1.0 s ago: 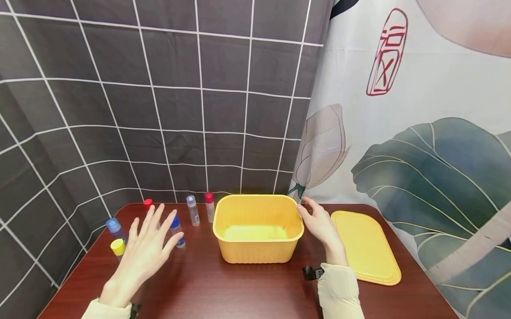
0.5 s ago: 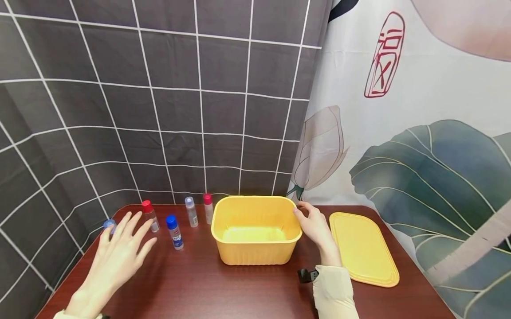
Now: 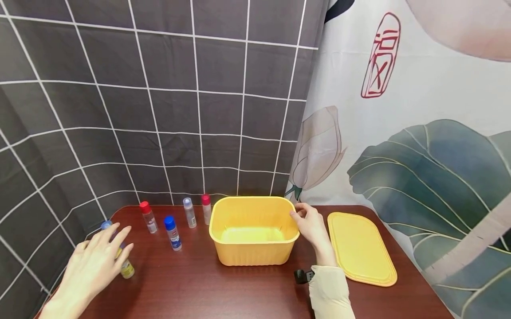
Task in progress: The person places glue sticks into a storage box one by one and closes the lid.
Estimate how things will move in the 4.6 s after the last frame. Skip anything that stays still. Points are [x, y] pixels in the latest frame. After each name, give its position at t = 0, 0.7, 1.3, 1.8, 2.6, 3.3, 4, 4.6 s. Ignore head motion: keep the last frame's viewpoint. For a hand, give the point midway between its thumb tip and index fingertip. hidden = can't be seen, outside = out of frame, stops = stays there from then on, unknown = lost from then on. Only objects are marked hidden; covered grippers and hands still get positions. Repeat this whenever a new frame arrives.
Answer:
yellow-capped glue stick: [125, 265] [122, 262] [121, 260] [126, 244] [165, 205] [223, 197] [253, 210] [270, 221]
left hand: [131, 239] [122, 248] [120, 253] [125, 236] [165, 199] [229, 192] [261, 206] [276, 216]

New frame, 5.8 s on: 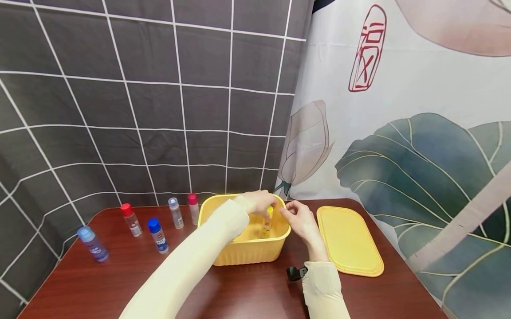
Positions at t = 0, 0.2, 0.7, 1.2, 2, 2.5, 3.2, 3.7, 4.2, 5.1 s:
dark-blue-capped glue stick: [158, 236] [158, 236] [158, 236] [158, 236] [158, 236] [158, 236] [155, 236] [155, 235] [154, 235] [160, 222]
left hand: [275, 217] [275, 217] [273, 210] [255, 203] [202, 204] [173, 210] [163, 220] [158, 226] [158, 228] [161, 216]

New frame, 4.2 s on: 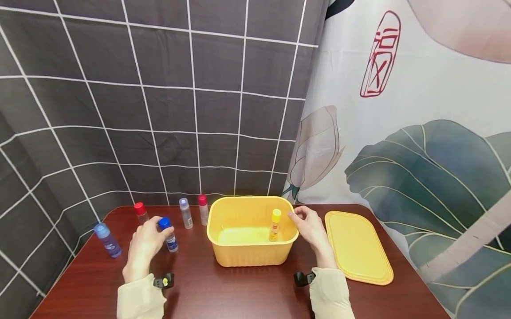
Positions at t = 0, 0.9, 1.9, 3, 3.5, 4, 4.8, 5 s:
dark-blue-capped glue stick: [168, 235] [173, 223] [189, 211] [221, 207] [248, 209] [257, 216] [261, 223] [262, 224]
left hand: [169, 227] [173, 216] [189, 203] [227, 198] [258, 205] [265, 210] [266, 217] [267, 218]

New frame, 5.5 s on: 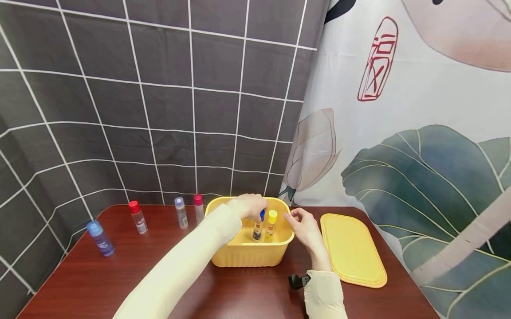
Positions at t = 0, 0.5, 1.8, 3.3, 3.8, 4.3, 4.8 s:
left hand: [264, 220] [267, 216] [222, 206] [108, 214] [98, 213] [101, 219] [97, 226]

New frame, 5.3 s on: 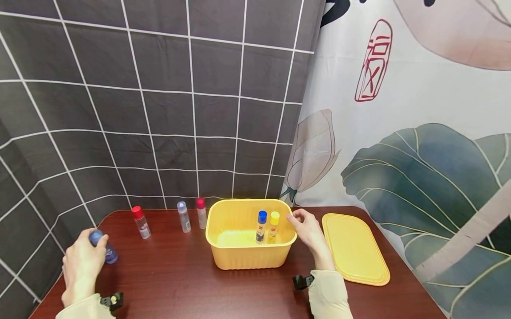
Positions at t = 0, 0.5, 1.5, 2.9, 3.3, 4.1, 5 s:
light blue translucent glue stick: [103, 247] [109, 242] [147, 228] [185, 213] [204, 203] [238, 216] [250, 226]
left hand: [99, 233] [104, 228] [148, 216] [186, 202] [210, 192] [248, 208] [253, 220]

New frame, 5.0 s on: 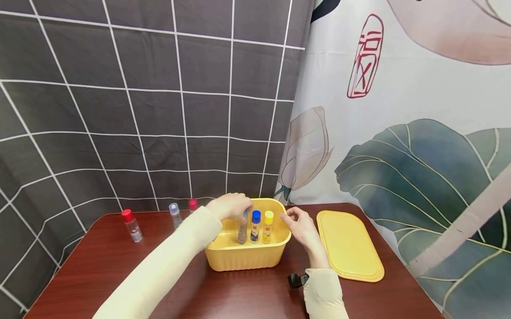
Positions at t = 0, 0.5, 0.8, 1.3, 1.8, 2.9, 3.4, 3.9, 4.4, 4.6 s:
left hand: [247, 220] [248, 221] [248, 221] [250, 214] [234, 199] [157, 202] [137, 208] [134, 213] [128, 220] [129, 220]

